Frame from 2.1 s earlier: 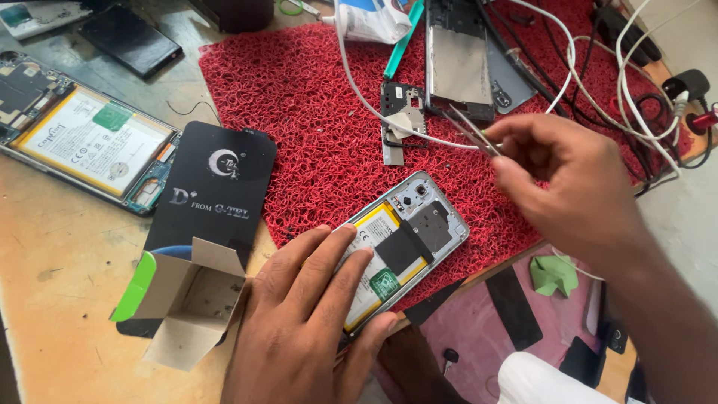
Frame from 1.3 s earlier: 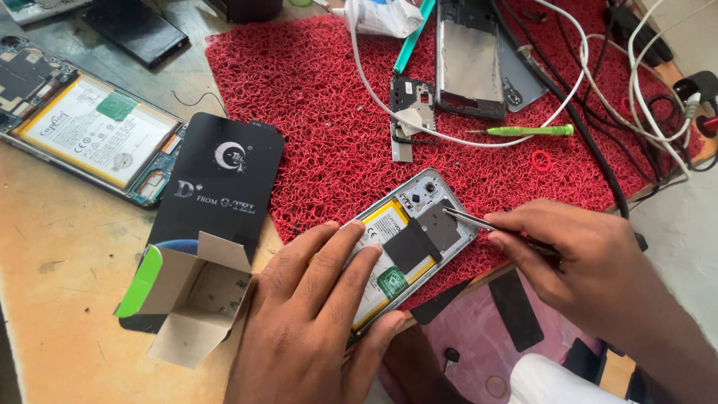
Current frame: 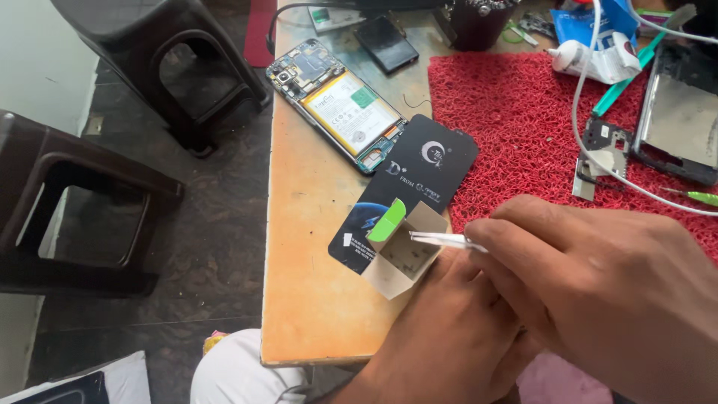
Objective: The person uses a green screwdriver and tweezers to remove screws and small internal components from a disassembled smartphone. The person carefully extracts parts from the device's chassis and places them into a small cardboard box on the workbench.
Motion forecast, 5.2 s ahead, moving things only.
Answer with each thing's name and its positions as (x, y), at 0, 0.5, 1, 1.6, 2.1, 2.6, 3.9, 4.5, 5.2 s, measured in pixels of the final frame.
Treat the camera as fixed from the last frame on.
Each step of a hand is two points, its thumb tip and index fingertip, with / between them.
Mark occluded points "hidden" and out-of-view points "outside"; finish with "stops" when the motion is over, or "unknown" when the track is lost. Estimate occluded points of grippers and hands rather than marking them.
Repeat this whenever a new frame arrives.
metal tweezers: (477, 242) (483, 245) (622, 190) outside (696, 231) stops
green screwdriver: outside outside outside outside outside outside (683, 266) (640, 258) (695, 242)
left hand: (542, 349)/(530, 304) (533, 339)/(529, 296) (535, 342)/(523, 269) (557, 338)/(538, 264) stops
right hand: (491, 268)/(479, 230) (498, 288)/(442, 242) (625, 219)/(584, 158) (697, 263)/(683, 233) outside outside (671, 279)/outside (647, 265)/(716, 282) (678, 258)/(655, 205)

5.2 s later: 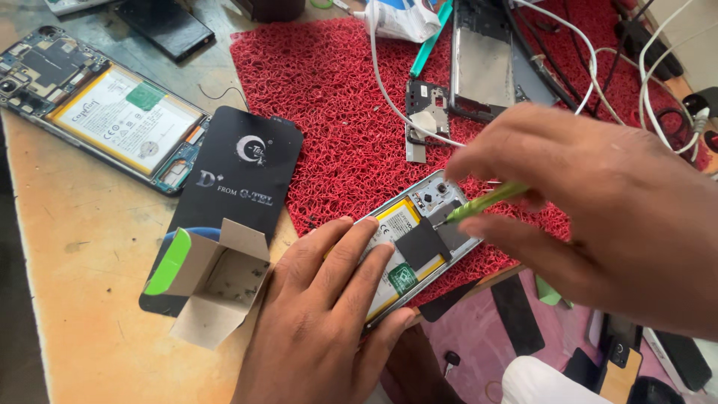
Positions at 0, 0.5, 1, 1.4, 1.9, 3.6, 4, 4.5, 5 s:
green screwdriver: (491, 199) (498, 200) (507, 195) (517, 194) (552, 140) (565, 178) (560, 166) (554, 165) (553, 163)
right hand: (485, 215)/(461, 167) (490, 206)/(479, 180) (498, 209)/(486, 176) (502, 210)/(501, 169) (562, 147)/(564, 128) (580, 174)/(591, 152) (556, 161)/(554, 130) (546, 152)/(542, 126) (537, 148)/(536, 128)

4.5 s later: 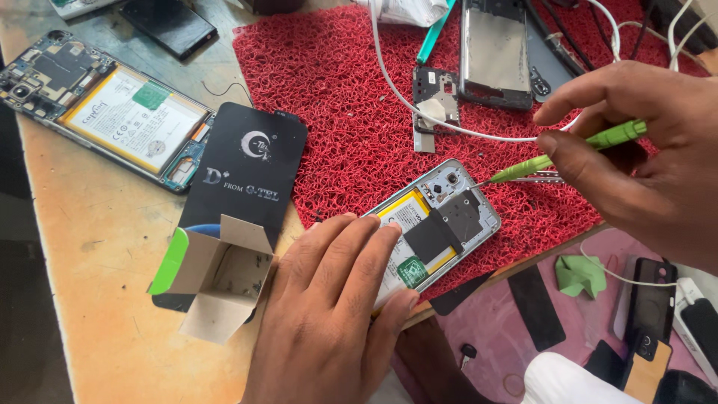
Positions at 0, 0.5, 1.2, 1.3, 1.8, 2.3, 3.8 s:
green screwdriver: (558, 156) (555, 154) (526, 162) (526, 166) (521, 156) (545, 149) (599, 114)
right hand: (549, 142)/(545, 114) (539, 139)/(538, 117) (508, 140)/(525, 135) (511, 146)/(537, 149) (498, 181)/(510, 145) (524, 152)/(508, 113) (601, 132)/(597, 104)

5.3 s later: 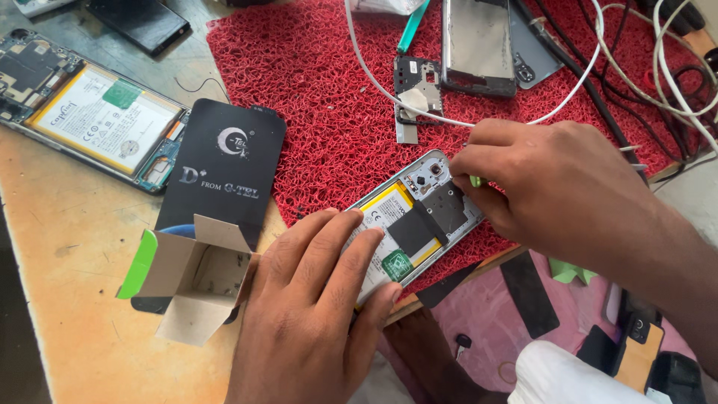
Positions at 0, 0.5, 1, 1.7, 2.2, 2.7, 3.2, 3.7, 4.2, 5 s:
green screwdriver: (476, 181) (461, 174) (363, 276) (548, 113) (546, 154) (539, 157) (538, 166) (549, 170) (529, 182) (541, 161)
left hand: (391, 288)/(368, 231) (389, 290)/(366, 233) (373, 308)/(361, 260) (371, 321)/(342, 255) (389, 292)/(363, 229) (391, 290)/(363, 229) (390, 290)/(364, 230) (389, 292)/(363, 234) (388, 294)/(364, 234) (391, 286)/(363, 226)
right hand: (462, 199)/(458, 171) (452, 197)/(453, 166) (340, 283)/(325, 263) (543, 93)/(525, 47) (564, 129)/(578, 96) (540, 143)/(563, 120) (510, 162)/(553, 160) (523, 188)/(578, 190) (513, 209)/(545, 191) (545, 176)/(558, 151)

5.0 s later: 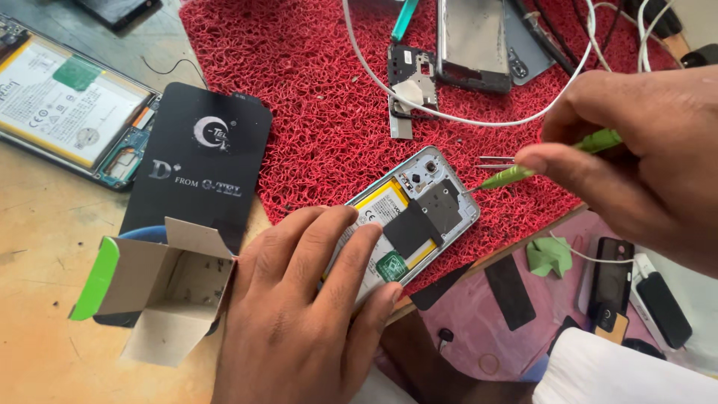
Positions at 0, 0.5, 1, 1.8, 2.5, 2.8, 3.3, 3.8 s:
metal tweezers: (498, 162) (498, 162) (498, 162) (498, 162) (498, 162) (498, 162) (551, 165) (531, 204)
green screwdriver: (538, 164) (543, 168) (547, 163) (541, 163) (514, 146) (404, 213) stops
left hand: (391, 291)/(362, 227) (392, 293)/(364, 229) (393, 292)/(364, 228) (391, 291)/(363, 230) (387, 290)/(357, 220) (382, 287)/(353, 207) (379, 287)/(377, 220) (384, 289)/(370, 222)
right hand: (543, 179)/(555, 154) (544, 169)/(541, 147) (550, 165)/(535, 144) (552, 170)/(529, 138) (533, 148)/(528, 127) (444, 204)/(443, 182) (518, 181)/(526, 165) (510, 213)/(512, 195)

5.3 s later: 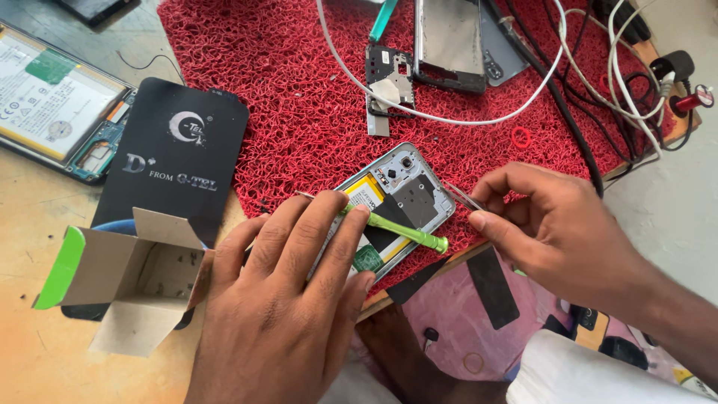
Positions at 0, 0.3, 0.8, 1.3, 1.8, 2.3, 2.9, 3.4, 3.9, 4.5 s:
metal tweezers: (477, 208) (478, 206) (473, 205) (469, 209) (473, 204) (399, 238) (248, 266) (486, 155) (607, 98) (608, 96)
green screwdriver: (384, 223) (384, 222) (385, 222) (384, 222) (385, 221) (318, 208) (348, 231) (373, 250) (385, 222) (379, 228)
left hand: (366, 279)/(355, 209) (367, 278)/(356, 209) (369, 278)/(356, 209) (368, 278)/(356, 210) (368, 278)/(355, 209) (367, 287)/(351, 232) (357, 299)/(354, 269) (367, 312)/(350, 244) (365, 296)/(344, 227) (360, 300)/(346, 235)
right hand: (477, 221)/(477, 212) (487, 221)/(481, 211) (483, 222)/(478, 214) (474, 223)/(473, 219) (480, 219)/(475, 215) (403, 237)/(393, 209) (278, 274)/(237, 232) unknown

